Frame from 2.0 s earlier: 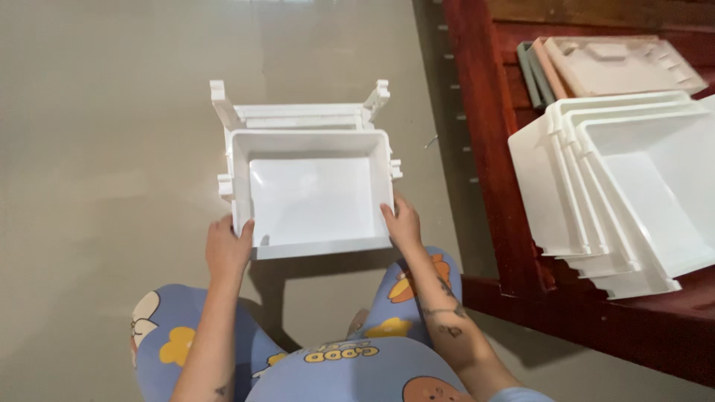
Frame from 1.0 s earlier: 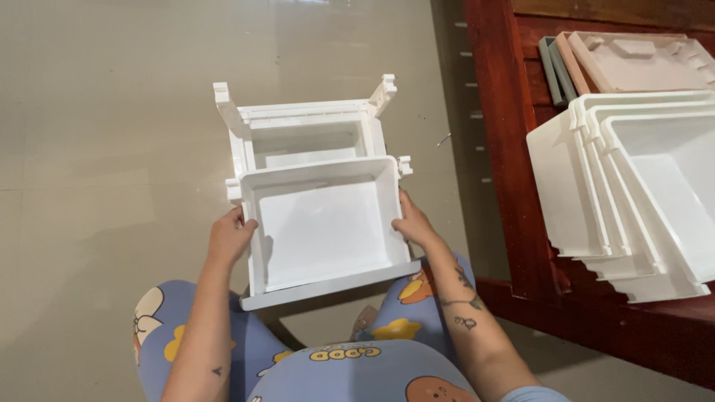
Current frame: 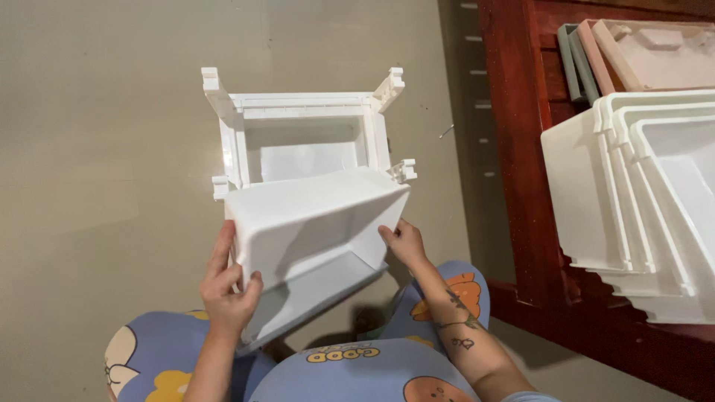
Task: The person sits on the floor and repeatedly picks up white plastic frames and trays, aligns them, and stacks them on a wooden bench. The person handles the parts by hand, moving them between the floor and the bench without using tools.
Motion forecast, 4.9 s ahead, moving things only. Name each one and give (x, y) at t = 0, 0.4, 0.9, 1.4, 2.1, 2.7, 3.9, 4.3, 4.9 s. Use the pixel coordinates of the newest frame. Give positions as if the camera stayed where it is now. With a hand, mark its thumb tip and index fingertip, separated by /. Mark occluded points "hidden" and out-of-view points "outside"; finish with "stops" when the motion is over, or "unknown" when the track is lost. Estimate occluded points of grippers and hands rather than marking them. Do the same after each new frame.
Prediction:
white plastic drawer bin: (313, 240) (314, 227) (289, 237) hidden hidden hidden hidden hidden hidden
gray drawer front panel: (313, 299) (317, 292) outside hidden hidden hidden hidden hidden hidden
left hand: (253, 269)/(241, 280) (231, 235)/(217, 232) outside/(479, 378) unknown
right hand: (381, 229)/(390, 232) (387, 221)/(390, 214) (494, 249)/(522, 166) unknown

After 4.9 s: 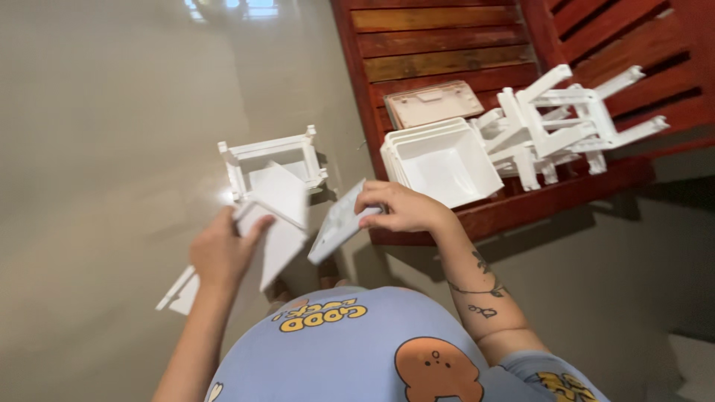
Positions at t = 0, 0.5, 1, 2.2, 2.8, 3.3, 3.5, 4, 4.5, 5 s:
white plastic drawer bin: (248, 237) (268, 180) (338, 146) (357, 126) (440, 135) (444, 157) (437, 160) (426, 168) stops
gray drawer front panel: (340, 221) (404, 146) (438, 112) (426, 109) stops
left hand: (273, 219)/(238, 218) (301, 222)/(280, 207) (346, 203)/(342, 195) (357, 203)/(362, 197) (411, 186)/(412, 157) (409, 197)/(395, 178) (401, 200)/(385, 181) (339, 213)/(321, 207) (264, 239)/(257, 240) (295, 216)/(286, 202)
right hand: (362, 226)/(361, 214) (402, 207)/(413, 207) (416, 143)/(423, 144) (377, 163)/(377, 152) (421, 202)/(414, 192) (409, 212)/(407, 199) (400, 216)/(405, 189) (366, 199)/(361, 172) (322, 211)/(326, 194) (319, 199)/(330, 185)

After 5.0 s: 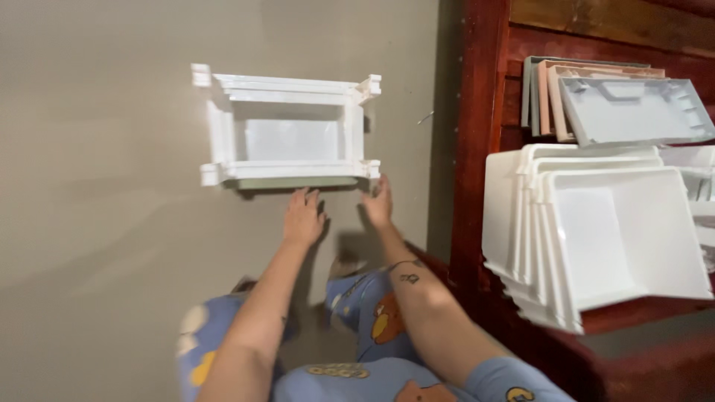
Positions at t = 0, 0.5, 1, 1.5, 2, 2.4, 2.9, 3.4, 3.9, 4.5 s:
white plastic frame with legs: (288, 127) (285, 162) (288, 164) (270, 161) (257, 173) (256, 174) (258, 170) (282, 167) (438, 265) outside
left hand: (323, 216)/(314, 189) (353, 194)/(335, 189) (348, 192)/(341, 188) (238, 204)/(195, 198) (237, 209)/(205, 192) (242, 207)/(210, 192) (230, 205)/(201, 194) (249, 209)/(233, 202) (300, 323)/(283, 288) outside/(533, 386)
right hand: (363, 194)/(383, 175) (342, 199)/(347, 194) (345, 202)/(362, 200) (229, 208)/(229, 174) (224, 214)/(221, 188) (225, 215)/(222, 190) (218, 217)/(221, 187) (238, 214)/(238, 186) (330, 299)/(309, 267) (535, 392)/(537, 356)

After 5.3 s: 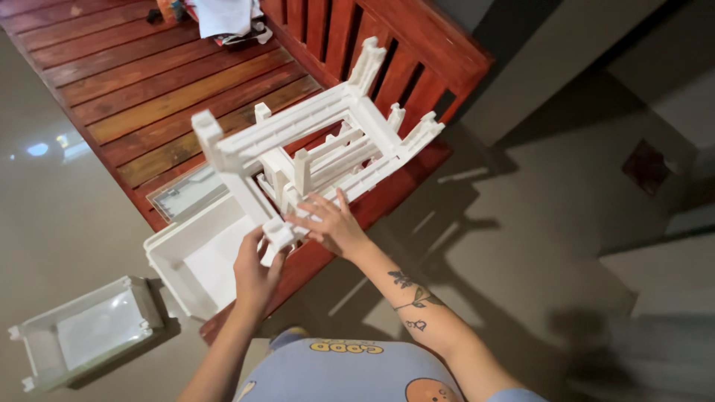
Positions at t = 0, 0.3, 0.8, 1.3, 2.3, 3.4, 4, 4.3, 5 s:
white plastic frame with legs: (313, 162) (331, 141) (331, 144) (329, 158) (313, 169) stops
white plastic frame with legs: (84, 335) (84, 335) (84, 335) (84, 335) (84, 335) (84, 335) (84, 335) (84, 335) (49, 355)
white plastic drawer bin: (89, 333) (89, 333) (89, 333) (89, 333) (89, 333) (89, 333) (89, 333) (89, 333) (39, 373)
green drawer front panel: (101, 364) (101, 364) (101, 364) (101, 364) (101, 364) (101, 364) (101, 364) (101, 364) outside
left hand: (284, 248)/(268, 227) (310, 218)/(296, 198) (309, 219)/(293, 200) (309, 227)/(292, 211) (280, 286)/(250, 267) outside outside (124, 381)/(104, 373) outside/(72, 382)
right hand: (307, 234)/(287, 217) (323, 212)/(312, 192) (331, 220)/(310, 201) (332, 228)/(316, 209) (302, 242)/(280, 226) (167, 401)/outside (147, 349)/(151, 336) (168, 346)/(171, 325) (59, 387)/(81, 358)

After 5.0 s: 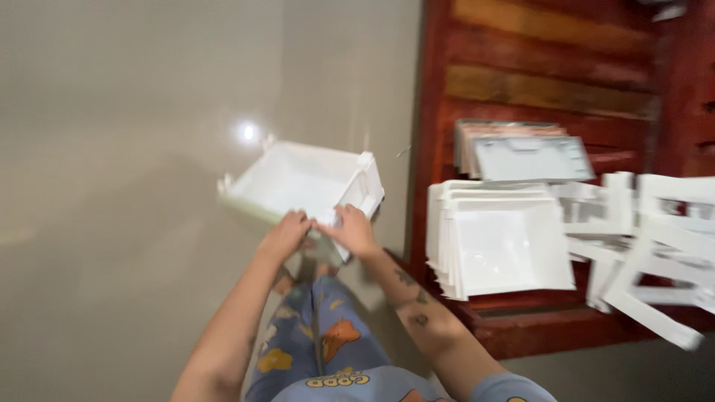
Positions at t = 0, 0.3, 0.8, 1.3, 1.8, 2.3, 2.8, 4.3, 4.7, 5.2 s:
white plastic frame with legs: (318, 184) (355, 217) (429, 189) (430, 181) (426, 184) (513, 196) (552, 166) (567, 40) (545, 44) (540, 50)
white plastic drawer bin: (302, 192) (322, 240) (335, 253) (334, 251) (327, 257) (286, 219) (318, 191) (395, 106) (383, 119) (375, 123)
green drawer front panel: (279, 221) (305, 295) (294, 309) (301, 304) (283, 311) (244, 283) (286, 245) (392, 164) (385, 173) (375, 179)
left hand: (311, 248)/(316, 223) (360, 297)/(337, 269) (343, 320)/(333, 285) (378, 323)/(353, 298) (343, 343)/(318, 316) (334, 307)/(304, 287) (368, 273)/(351, 226) (425, 165)/(418, 139) (417, 170)/(404, 146) (409, 182)/(408, 156)
right hand: (316, 226)/(333, 208) (362, 228)/(372, 220) (414, 195)/(438, 179) (422, 168)/(439, 164) (416, 160)/(432, 161) (444, 214)/(462, 183) (460, 205)/(487, 180) (456, 129)/(475, 130) (452, 135)/(473, 131) (441, 149)/(467, 146)

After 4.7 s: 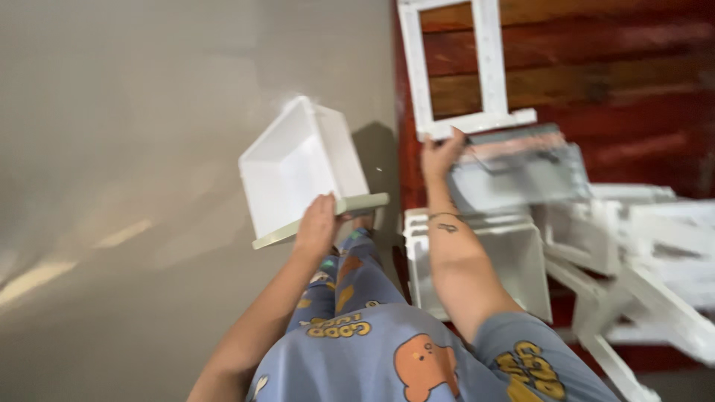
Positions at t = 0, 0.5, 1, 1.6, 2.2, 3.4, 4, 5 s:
white plastic frame with legs: (458, 65) (438, 86) stops
white plastic drawer bin: (302, 168) (289, 178) (268, 245) outside outside outside outside outside
green drawer front panel: (321, 220) (305, 232) (259, 308) outside outside outside outside outside
left hand: (351, 217)/(331, 193) (340, 233)/(333, 207) (302, 321)/(280, 282) outside outside outside outside (166, 395)/(176, 382)
right hand: (427, 136)/(454, 127) (415, 154)/(448, 146) (299, 270)/(298, 253) outside outside outside outside outside

